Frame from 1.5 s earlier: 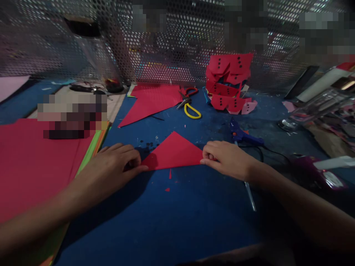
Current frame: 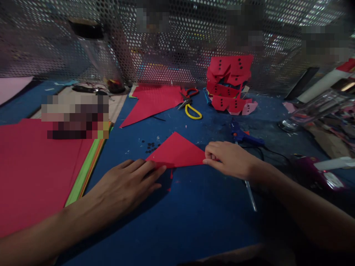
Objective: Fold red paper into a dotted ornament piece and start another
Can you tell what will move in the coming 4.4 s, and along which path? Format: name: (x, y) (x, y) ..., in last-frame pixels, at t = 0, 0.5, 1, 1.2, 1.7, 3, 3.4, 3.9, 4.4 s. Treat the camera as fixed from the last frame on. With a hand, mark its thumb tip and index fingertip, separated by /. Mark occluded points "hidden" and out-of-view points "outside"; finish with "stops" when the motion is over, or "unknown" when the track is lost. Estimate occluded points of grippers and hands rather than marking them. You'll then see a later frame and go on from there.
left hand: (157, 185)/(166, 174) (162, 186)/(167, 175) (162, 188)/(171, 170) (164, 187)/(173, 169) (165, 187)/(175, 168) (166, 186)/(176, 168) (166, 186)/(170, 173) (167, 187)/(171, 171) (166, 186)/(173, 171)
right hand: (205, 160)/(212, 162) (207, 159)/(213, 162) (212, 158)/(217, 160) (214, 158)/(219, 160) (214, 159)/(219, 161) (205, 153)/(205, 153) (181, 166)/(185, 165) (183, 164)/(184, 164) (190, 162)/(190, 164)

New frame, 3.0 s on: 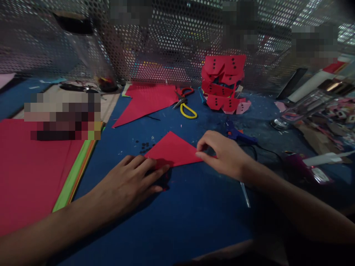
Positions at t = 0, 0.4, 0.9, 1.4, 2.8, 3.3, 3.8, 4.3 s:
left hand: (161, 186)/(171, 168) (162, 186)/(165, 173) (162, 187)/(167, 171) (161, 187)/(168, 171) (160, 187)/(171, 168) (161, 188)/(170, 168) (161, 187)/(171, 168) (165, 171)/(170, 170)
right hand: (200, 152)/(201, 152) (177, 165)/(180, 165) (179, 164)/(179, 164) (185, 162)/(186, 164) (211, 159)/(210, 161) (217, 157)/(218, 159) (212, 152)/(213, 153) (190, 162)/(190, 163)

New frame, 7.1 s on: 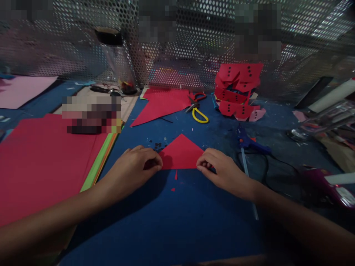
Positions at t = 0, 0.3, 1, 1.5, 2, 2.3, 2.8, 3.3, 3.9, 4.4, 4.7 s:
left hand: (159, 164)/(160, 166) (155, 165)/(156, 167) (147, 164)/(149, 167) (142, 164)/(142, 165) (138, 164)/(138, 165) (145, 163)/(145, 163) (152, 171)/(158, 169) (155, 171)/(162, 165) (154, 170)/(160, 167) (154, 170)/(158, 168) (155, 170)/(157, 169)

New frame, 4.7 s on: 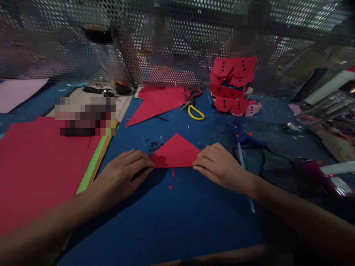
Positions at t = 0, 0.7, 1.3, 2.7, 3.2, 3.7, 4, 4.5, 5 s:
left hand: (151, 169)/(154, 168) (153, 168)/(147, 169) (153, 164)/(146, 164) (148, 170)/(161, 166) (155, 176)/(163, 168) (162, 181)/(167, 166) (169, 184)/(172, 165) (168, 183)/(176, 169) (170, 184)/(175, 171)
right hand: (196, 167)/(195, 166) (195, 165)/(199, 166) (195, 161)/(202, 163) (198, 162)/(200, 162) (201, 167)/(197, 167) (202, 166)/(196, 166) (200, 168)/(192, 164) stops

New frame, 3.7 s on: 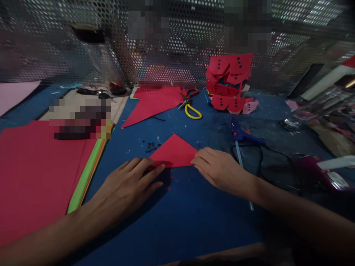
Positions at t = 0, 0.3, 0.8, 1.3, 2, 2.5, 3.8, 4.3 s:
left hand: (160, 182)/(165, 167) (167, 185)/(170, 165) (166, 184)/(174, 169) (168, 185)/(173, 172) (170, 188)/(175, 174) (170, 187)/(174, 174) (168, 188)/(176, 170) (169, 188)/(176, 170)
right hand: (200, 166)/(194, 166) (198, 167)/(190, 164) (198, 169)/(189, 165) (198, 171)/(189, 165) (182, 164)/(182, 166) (189, 164)/(189, 165) (217, 162)/(216, 162) (220, 157)/(220, 158)

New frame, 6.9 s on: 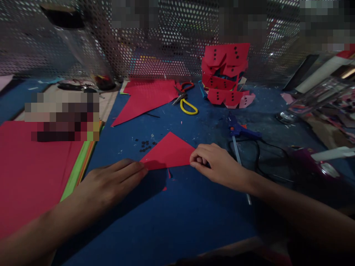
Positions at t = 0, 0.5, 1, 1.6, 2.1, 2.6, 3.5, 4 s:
left hand: (134, 182)/(151, 177) (126, 182)/(138, 179) (121, 179)/(128, 174) (159, 171)/(163, 168) (159, 168)/(159, 167) (158, 171)/(159, 168) (157, 163)/(150, 163) (153, 163)/(151, 164)

